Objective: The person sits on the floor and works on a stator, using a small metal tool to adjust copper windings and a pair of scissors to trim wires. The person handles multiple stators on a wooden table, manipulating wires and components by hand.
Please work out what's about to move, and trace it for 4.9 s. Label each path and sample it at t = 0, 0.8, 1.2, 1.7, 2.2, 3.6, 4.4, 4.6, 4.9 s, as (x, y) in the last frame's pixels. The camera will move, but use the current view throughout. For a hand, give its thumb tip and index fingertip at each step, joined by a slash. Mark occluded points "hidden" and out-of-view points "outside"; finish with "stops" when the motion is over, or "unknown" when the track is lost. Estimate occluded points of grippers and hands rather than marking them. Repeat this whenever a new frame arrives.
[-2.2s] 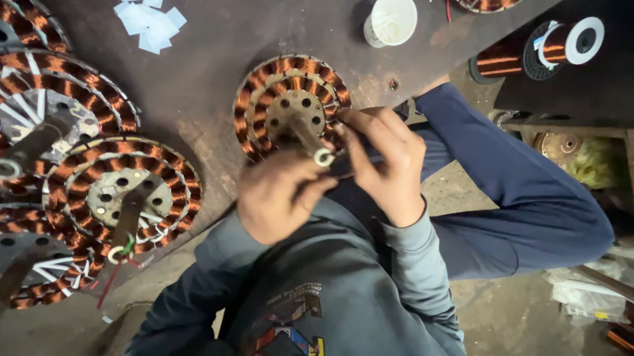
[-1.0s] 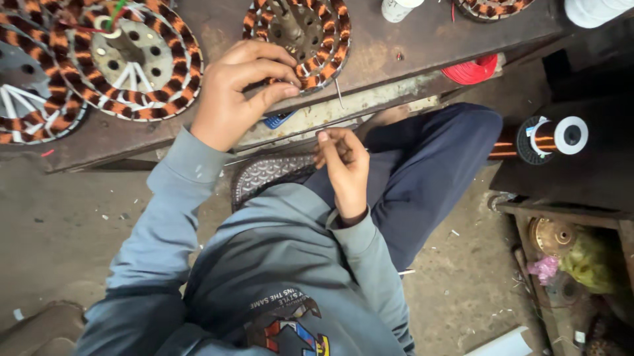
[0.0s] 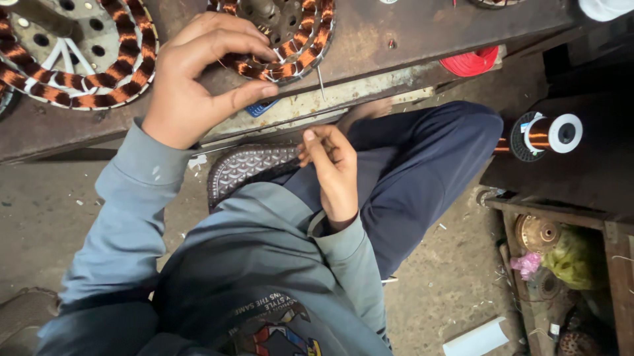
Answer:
left hand: (270, 93)/(259, 59) (230, 54)/(230, 39) (214, 23)/(230, 20) (244, 29)/(243, 17) (236, 33)/(236, 13) (267, 71)/(267, 54) (316, 120)/(317, 70) (295, 89)/(290, 57) (293, 81)/(285, 71)
right hand: (309, 136)/(304, 137) (369, 122)/(374, 122) outside outside outside outside outside outside outside

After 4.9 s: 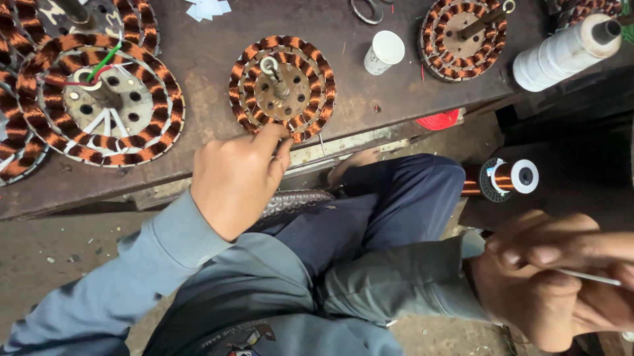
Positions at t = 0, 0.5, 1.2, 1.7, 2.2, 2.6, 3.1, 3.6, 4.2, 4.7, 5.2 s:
small white insulating sleeve: (588, 277) (506, 238) (500, 222) (452, 209) (462, 212) (524, 224) (479, 210) (487, 218) (477, 189) (408, 122) (386, 120)
left hand: (289, 146)/(282, 139) (302, 178)/(297, 161) (299, 162)/(288, 120) (304, 152)/(314, 138) (361, 183)/(358, 162) (360, 185)/(365, 129) (268, 239)/(265, 210) (296, 154)/(290, 139) (299, 160)/(300, 144) (317, 148)/(310, 125) (324, 153)/(315, 135)
right hand: (571, 283)/(575, 254) (485, 241)/(562, 219) (479, 210)/(522, 213) (450, 216)/(486, 210) (452, 208)/(492, 206) (500, 209)/(536, 213) (465, 199)/(490, 189) (464, 213)/(489, 191) (458, 200)/(469, 170) (396, 150)/(427, 116) (410, 122)/(428, 111)

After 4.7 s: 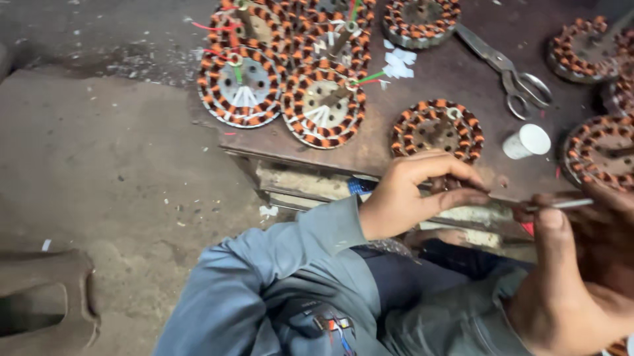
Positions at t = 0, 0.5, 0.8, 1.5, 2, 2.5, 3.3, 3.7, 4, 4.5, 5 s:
small white insulating sleeve: (565, 205) (555, 188) (559, 187) (525, 189) (505, 197) (487, 207) (476, 194) (470, 187) (459, 192) (444, 198) (433, 203)
left hand: (476, 201)/(476, 183) (483, 205)/(479, 191) (482, 207)/(483, 194) (478, 200)/(480, 187) (475, 206)/(472, 178) (464, 212)/(466, 198) (461, 222)/(475, 195) (437, 206)/(443, 190) (423, 212)/(424, 199) (413, 214)/(412, 197) (414, 220)/(420, 212)
right hand: (548, 223)/(585, 205) (577, 193)/(595, 191) (580, 188)/(597, 187) (547, 191)/(559, 190) (508, 202)/(528, 194) (506, 205)/(522, 202) (502, 214)/(511, 222) (487, 198)/(489, 190) (437, 193)/(446, 180) (432, 192)/(438, 185) (431, 196)/(440, 186)

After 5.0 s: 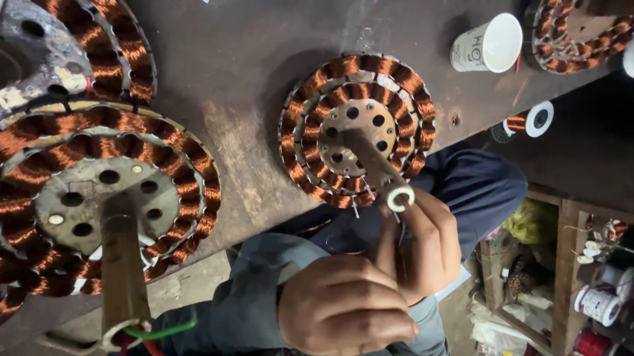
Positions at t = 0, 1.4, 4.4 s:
left hand: (396, 336)/(402, 320) (347, 202)/(334, 148) (356, 153)/(361, 127)
right hand: (389, 199)/(407, 197) (374, 207)/(383, 199) unknown

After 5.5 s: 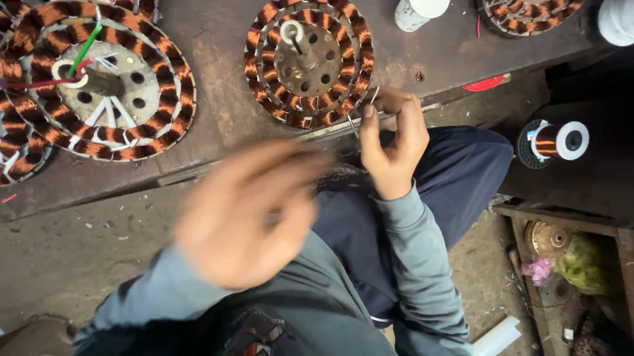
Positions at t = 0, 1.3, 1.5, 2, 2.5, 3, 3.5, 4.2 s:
small white insulating sleeve: (374, 96) (498, 70) (469, 54) (471, 41) (436, 44) (422, 57) (430, 59) (430, 65)
left hand: (308, 172)/(304, 135) (340, 95)/(334, 60) (347, 101)/(337, 66) (357, 109)/(343, 74) (362, 118)/(354, 80) (362, 115)/(351, 82) (359, 119)/(349, 85) (364, 132)/(359, 91)
right hand: (373, 106)/(379, 105) (459, 75)/(537, 55) (460, 61)/(521, 32) (468, 53)/(495, 18) (443, 50)/(459, 21) (425, 63)/(443, 25) (433, 70)/(463, 42) (438, 70)/(479, 38)

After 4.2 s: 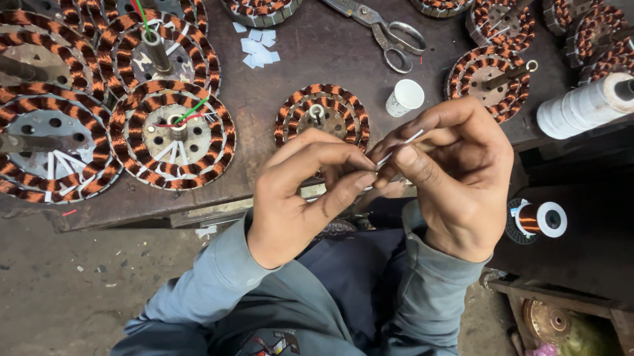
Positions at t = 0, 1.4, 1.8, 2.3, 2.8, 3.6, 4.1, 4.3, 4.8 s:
small white insulating sleeve: (399, 148) (364, 153) (342, 157) (364, 142) (370, 149) (357, 169) (337, 196) (328, 207) (296, 177)
left hand: (366, 182)/(362, 161) (325, 176)/(317, 137) (324, 179)/(301, 122) (325, 181)/(326, 160) (336, 174)/(335, 157) (346, 172)/(348, 156) (337, 225)/(332, 195) (330, 247)/(336, 226) (303, 251)/(309, 226)
right hand: (403, 150)/(421, 136) (372, 167)/(385, 159) (360, 174)/(377, 160) (389, 151)/(410, 115) (370, 161)/(393, 143) (362, 178)/(373, 163) (371, 217)/(377, 212) (352, 255)/(357, 241) (307, 190)/(311, 177)

